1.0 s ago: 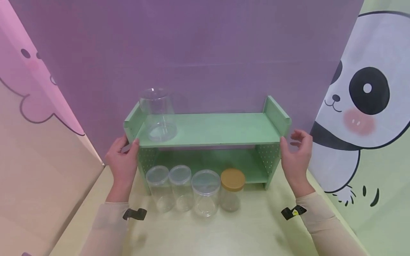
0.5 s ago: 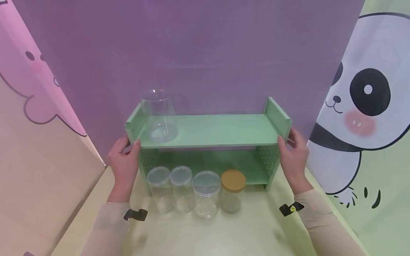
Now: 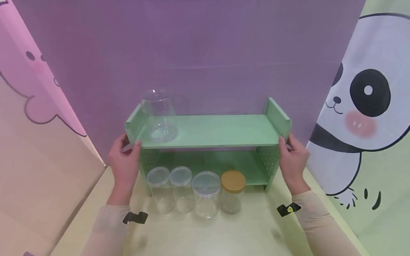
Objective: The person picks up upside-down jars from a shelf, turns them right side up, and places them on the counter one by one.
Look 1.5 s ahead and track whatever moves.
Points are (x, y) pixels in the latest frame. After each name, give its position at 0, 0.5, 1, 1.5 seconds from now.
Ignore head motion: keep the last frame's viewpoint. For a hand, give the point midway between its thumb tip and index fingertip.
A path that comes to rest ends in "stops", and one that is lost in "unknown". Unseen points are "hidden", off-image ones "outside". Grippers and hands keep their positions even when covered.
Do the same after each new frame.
left hand: (132, 137) (150, 130) (152, 120) (156, 123)

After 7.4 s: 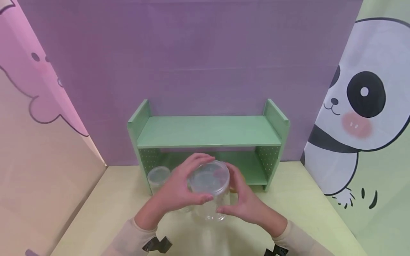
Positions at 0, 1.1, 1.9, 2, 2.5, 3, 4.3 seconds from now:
large clear plastic jar with clear lid: (211, 190) (219, 188) (223, 185) (225, 184) (248, 172) (262, 169) (259, 190)
left hand: (209, 176) (136, 135) stops
right hand: (212, 184) (216, 178) (220, 175) (222, 174) (246, 163) (259, 160) (254, 180)

